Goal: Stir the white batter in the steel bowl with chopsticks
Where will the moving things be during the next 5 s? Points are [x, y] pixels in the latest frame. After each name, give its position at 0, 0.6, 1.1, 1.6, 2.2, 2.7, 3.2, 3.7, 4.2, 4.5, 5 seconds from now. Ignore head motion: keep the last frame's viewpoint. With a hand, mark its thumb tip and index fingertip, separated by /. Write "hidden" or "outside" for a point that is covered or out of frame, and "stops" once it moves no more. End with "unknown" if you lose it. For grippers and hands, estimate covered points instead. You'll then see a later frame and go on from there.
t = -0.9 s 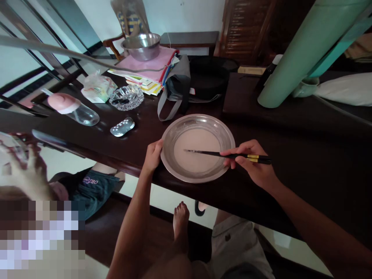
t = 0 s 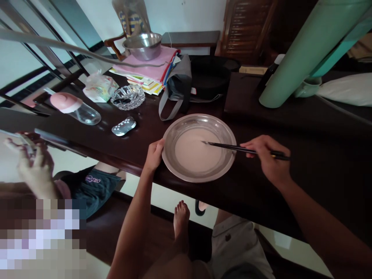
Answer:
pair of black chopsticks with gold bands: [247, 150] [232, 155] [241, 148] [239, 155] [252, 146] [232, 155] [242, 146] [233, 156] [240, 150] [236, 150] [236, 158]
right hand: [249, 145]/[242, 153] [246, 146]/[246, 153] [245, 145]/[251, 143] [256, 139]/[250, 148] [257, 139]/[251, 149] [248, 143]/[244, 153] [252, 142]/[246, 152] [248, 145]/[241, 156] [249, 144]/[243, 155] [247, 145]/[241, 156] [246, 147]/[241, 159]

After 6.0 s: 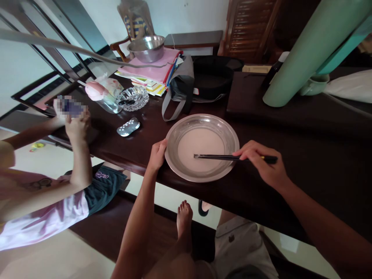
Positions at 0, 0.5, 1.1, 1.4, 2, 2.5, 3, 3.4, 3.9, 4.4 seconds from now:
pair of black chopsticks with gold bands: [235, 158] [243, 149] [232, 155] [232, 155] [240, 157] [243, 150] [242, 157] [233, 158] [248, 149] [241, 158]

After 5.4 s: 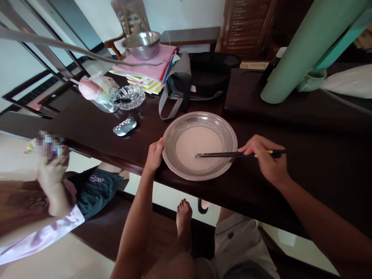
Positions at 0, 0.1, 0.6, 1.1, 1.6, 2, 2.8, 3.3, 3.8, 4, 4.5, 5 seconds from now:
pair of black chopsticks with gold bands: [241, 154] [232, 150] [249, 152] [235, 149] [249, 154] [234, 156] [235, 147] [245, 154] [235, 148] [236, 155] [246, 146] [233, 158]

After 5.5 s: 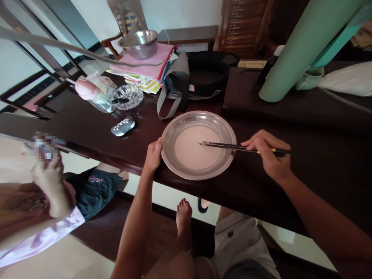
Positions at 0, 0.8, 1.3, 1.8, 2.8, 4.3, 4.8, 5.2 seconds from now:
pair of black chopsticks with gold bands: [246, 148] [238, 157] [244, 148] [233, 155] [230, 155] [248, 151] [230, 151] [240, 147]

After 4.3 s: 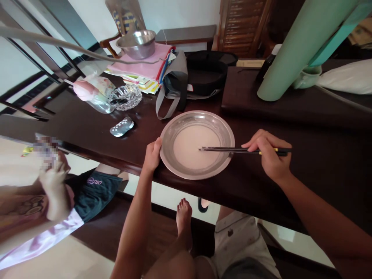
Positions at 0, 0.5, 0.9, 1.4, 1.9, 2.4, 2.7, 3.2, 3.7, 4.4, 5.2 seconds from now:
pair of black chopsticks with gold bands: [246, 150] [227, 150] [238, 146] [234, 153] [242, 145] [231, 152] [235, 153] [243, 146] [232, 153] [228, 150] [246, 149]
right hand: [250, 140]/[242, 153] [242, 146]/[236, 156] [246, 142]/[239, 153] [247, 142]/[240, 154] [247, 140]/[241, 151] [244, 143]/[238, 153] [246, 143]/[240, 155] [247, 142]/[241, 152] [245, 143]/[239, 155] [242, 145]/[236, 154] [249, 141]/[241, 153]

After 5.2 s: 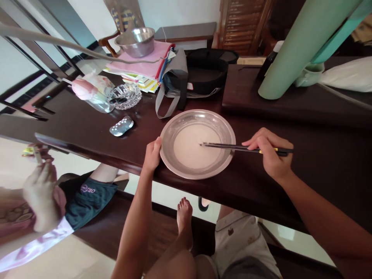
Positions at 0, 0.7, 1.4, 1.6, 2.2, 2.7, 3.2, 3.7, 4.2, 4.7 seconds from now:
pair of black chopsticks with gold bands: [247, 148] [244, 152] [238, 154] [245, 147] [236, 146] [235, 152] [246, 146] [228, 149] [247, 147] [228, 147]
right hand: [251, 140]/[242, 152] [249, 142]/[241, 154] [247, 144]/[240, 156] [249, 141]/[242, 153] [245, 143]/[238, 153] [247, 141]/[241, 153] [249, 140]/[241, 151] [242, 144]/[236, 153] [251, 139]/[242, 150] [242, 144]/[236, 152]

